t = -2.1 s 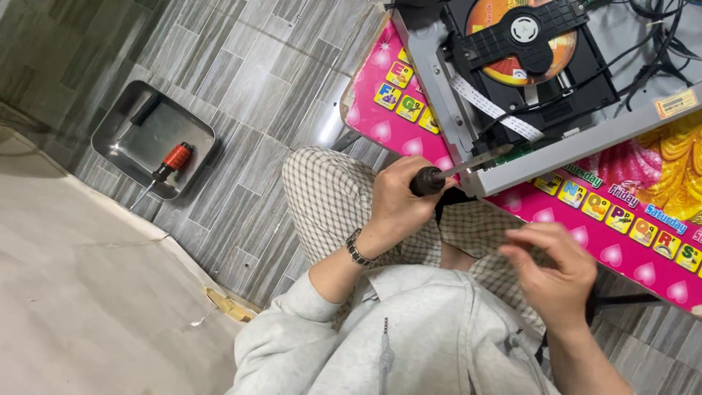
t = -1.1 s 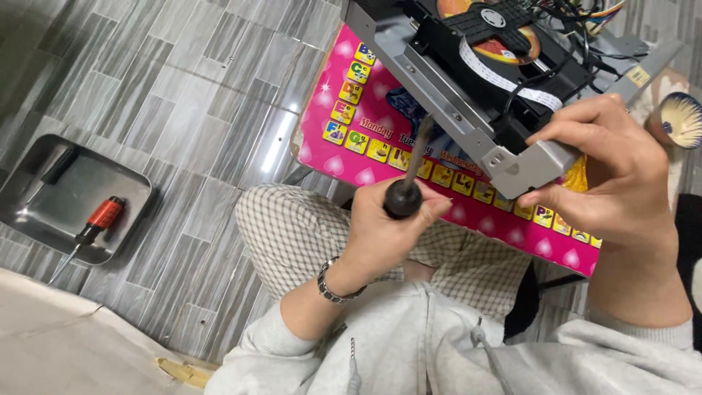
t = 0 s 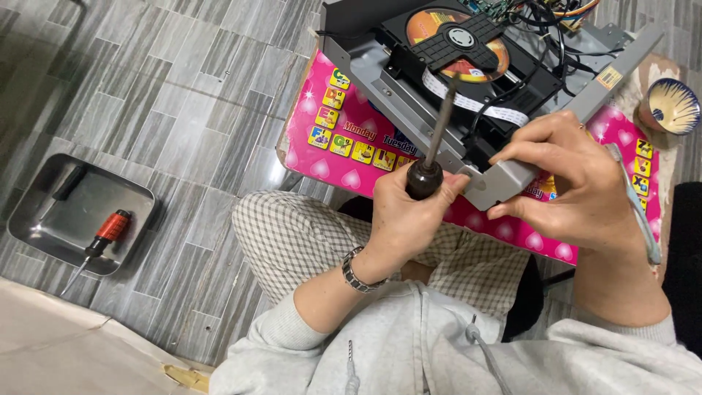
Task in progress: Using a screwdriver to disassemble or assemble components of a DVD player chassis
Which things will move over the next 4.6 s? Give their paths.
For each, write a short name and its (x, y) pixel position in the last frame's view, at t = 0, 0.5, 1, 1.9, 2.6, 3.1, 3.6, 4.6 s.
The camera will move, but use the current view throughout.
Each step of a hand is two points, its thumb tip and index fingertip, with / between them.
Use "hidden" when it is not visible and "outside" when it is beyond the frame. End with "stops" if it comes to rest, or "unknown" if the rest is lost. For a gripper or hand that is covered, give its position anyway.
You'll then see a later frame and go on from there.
orange and black screwdriver: (424, 176) (420, 172) (431, 191) (321, 193) (534, 255) (516, 240) (486, 218) (460, 274)
open gray DVD player chassis: (488, 68) (493, 66) (504, 67) (490, 95) (498, 89) stops
left hand: (461, 183)/(452, 188) (456, 184)/(447, 188) (462, 193)/(452, 194) (352, 188)/(352, 190) (418, 227)/(434, 204) (397, 163)/(392, 163) (404, 191)/(402, 189) (437, 225)/(442, 225)
right hand: (486, 215)/(497, 163) (484, 216)/(493, 167) (487, 219)/(498, 174) (458, 227)/(462, 204) (567, 232)/(520, 246) (474, 241)/(494, 206) (455, 220)/(476, 188) (459, 276)/(449, 291)

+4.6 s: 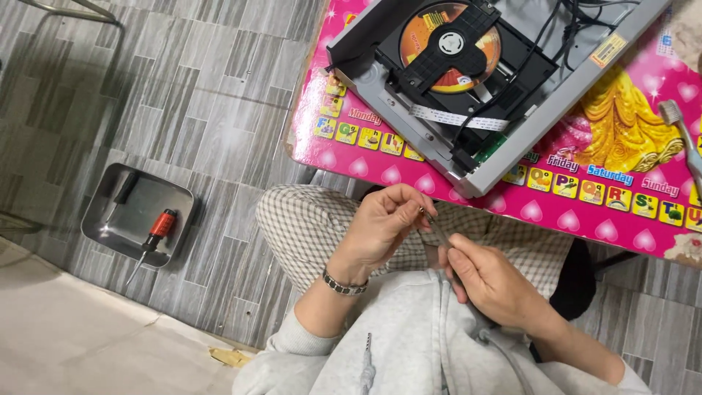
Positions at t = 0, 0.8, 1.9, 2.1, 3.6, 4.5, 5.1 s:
orange and black screwdriver: (452, 252) (431, 269) (408, 266) (410, 265) (404, 252) (379, 242) (375, 236)
small metal screw: (422, 210) (410, 207) (446, 191) (449, 184) (456, 179) (445, 178) (447, 177)
left hand: (418, 206)/(425, 206) (406, 201)/(411, 196) (438, 190)/(443, 205) (438, 187)/(444, 204) (380, 223)/(393, 233) (369, 267)/(367, 242) (358, 254)/(355, 244)
right hand: (450, 255)/(443, 271) (427, 239)/(411, 262) (430, 227)/(409, 242) (432, 224)/(411, 239) (434, 212)/(413, 226) (486, 190)/(484, 154) (470, 201)/(477, 173)

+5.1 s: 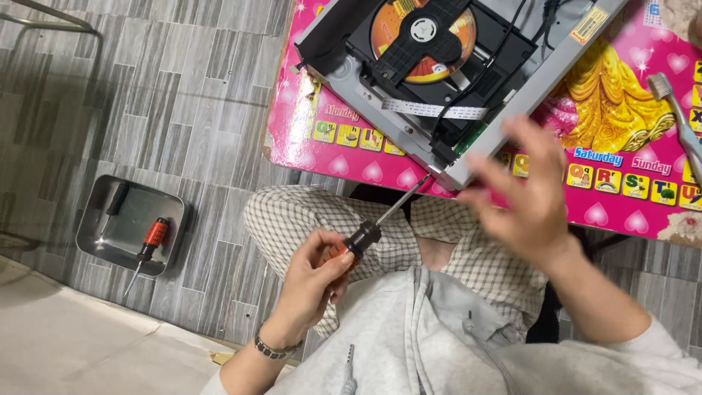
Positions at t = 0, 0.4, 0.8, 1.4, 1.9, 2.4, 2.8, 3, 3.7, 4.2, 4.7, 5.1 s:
orange and black screwdriver: (363, 238) (360, 245) (358, 245) (361, 240) (357, 248) (358, 249) (355, 247) (359, 249) (355, 250) (359, 250) (367, 245) (368, 248)
small metal screw: (431, 173) (428, 176) (428, 174) (431, 173) (430, 173) (426, 180) (418, 174) (417, 173) (418, 178) (419, 176) (423, 177) (417, 179)
left hand: (346, 258)/(343, 247) (336, 260)/(335, 246) (342, 266)/(327, 246) (331, 245)/(344, 259) (356, 276)/(336, 248) (359, 264)/(349, 258) (369, 270)/(344, 249) (338, 236)/(362, 261) (337, 256)/(347, 264) (345, 244)/(350, 279) (367, 273)/(356, 256) (352, 261)/(354, 251)
right hand: (453, 197)/(457, 168) (364, 250)/(346, 234) (363, 245)/(349, 231) (360, 255)/(352, 232) (364, 253)/(349, 228) (364, 260)/(351, 228) (360, 250)/(353, 229) (362, 251)/(354, 235) (364, 269)/(346, 232) (363, 256)/(349, 236) (435, 151)/(447, 166) (439, 152)/(451, 171)

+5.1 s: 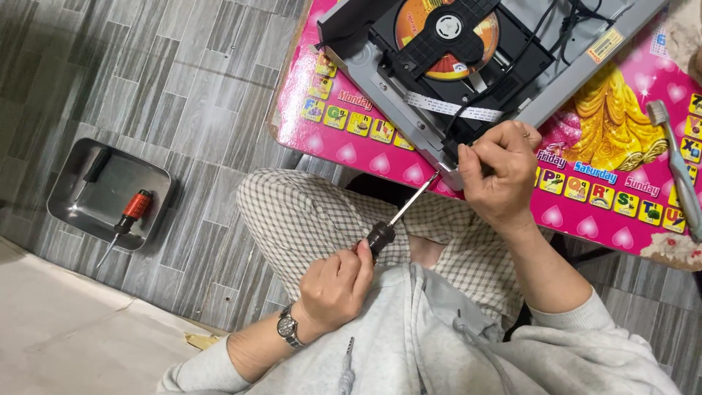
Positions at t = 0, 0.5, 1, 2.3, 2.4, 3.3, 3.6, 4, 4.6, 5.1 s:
orange and black screwdriver: (378, 237) (381, 241) (377, 236) (372, 238) (371, 241) (376, 248) (371, 241) (382, 238) (394, 248) (394, 248)
left hand: (360, 248)/(365, 239) (374, 261)/(368, 263) (361, 246)/(359, 229) (337, 218)/(360, 245) (333, 221)/(351, 238) (377, 274)/(366, 257) (353, 244)/(359, 260) (360, 234)/(379, 264) (425, 148)/(445, 151) (421, 153)/(445, 167)
right hand: (463, 148)/(473, 169) (463, 149)/(474, 170) (461, 148)/(473, 170) (385, 243)/(373, 233) (389, 242)/(376, 230) (381, 237)/(375, 228) (380, 239)/(367, 224) (413, 235)/(399, 211) (414, 218)/(403, 220) (413, 219)/(402, 221)

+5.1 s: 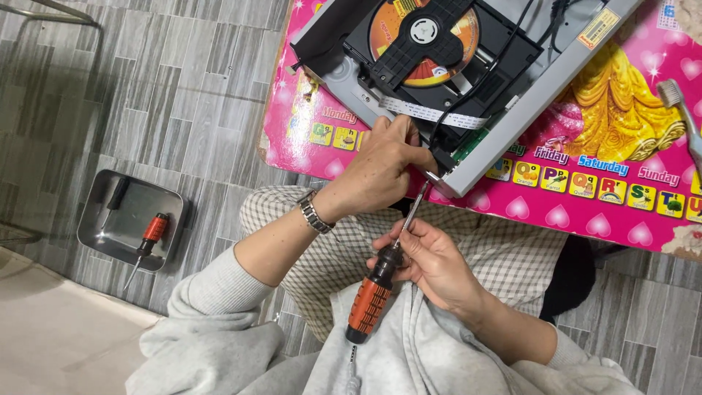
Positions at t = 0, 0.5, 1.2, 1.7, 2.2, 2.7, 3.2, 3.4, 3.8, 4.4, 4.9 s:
orange and black screwdriver: (387, 263) (388, 266) (380, 261) (374, 254) (376, 256) (375, 255) (373, 254) (373, 254) (376, 250) (372, 253) (370, 252)
left hand: (404, 165)/(429, 177) (405, 168)/(431, 177) (396, 304)/(361, 256) (379, 289)/(363, 259) (358, 272)/(372, 277) (378, 293)/(359, 261) (378, 290)/(359, 262) (376, 291)/(352, 254) (365, 275)/(362, 262) (351, 267)/(363, 270) (362, 279)/(352, 254)
right hand: (404, 232)/(394, 234) (405, 230)/(399, 236) (396, 230)/(392, 231) (393, 231)/(386, 224) (400, 229)/(388, 211) (398, 228)/(390, 215) (396, 232)/(386, 218) (390, 236)/(384, 224) (393, 235)/(383, 222) (391, 231)/(381, 213) (392, 224)/(386, 217)

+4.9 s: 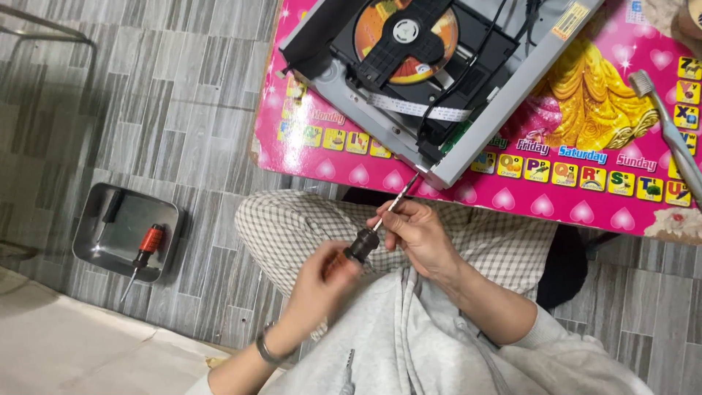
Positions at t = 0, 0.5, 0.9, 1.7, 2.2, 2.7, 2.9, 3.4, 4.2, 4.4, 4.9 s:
orange and black screwdriver: (363, 245) (357, 240) (356, 236) (365, 244) (370, 246) (372, 242) (370, 241) (367, 263) (314, 130) (267, 72) (289, 65)
open gray DVD player chassis: (441, 49) (441, 49) (441, 49) (441, 49) (441, 49) (441, 49) (441, 49) (441, 49) (463, 49) (463, 44) (468, 45)
left hand: (356, 271)/(346, 247) (354, 269)/(338, 242) (352, 259)/(340, 242) (365, 262)/(356, 238) (360, 250)/(373, 247) (368, 249)/(372, 256) (371, 253)/(369, 255) (369, 277)/(365, 270) (338, 127)/(314, 105) (294, 78)/(286, 55) (322, 68)/(316, 74)
right hand: (385, 218)/(379, 212) (459, 158)/(464, 140) (456, 135)/(454, 136) (455, 132)/(453, 136) (454, 134)/(452, 138) (455, 132)/(453, 138) (462, 139)/(459, 135) (432, 215)/(413, 197) (438, 189)/(469, 144) (441, 170)/(459, 157) (456, 168)/(461, 166)

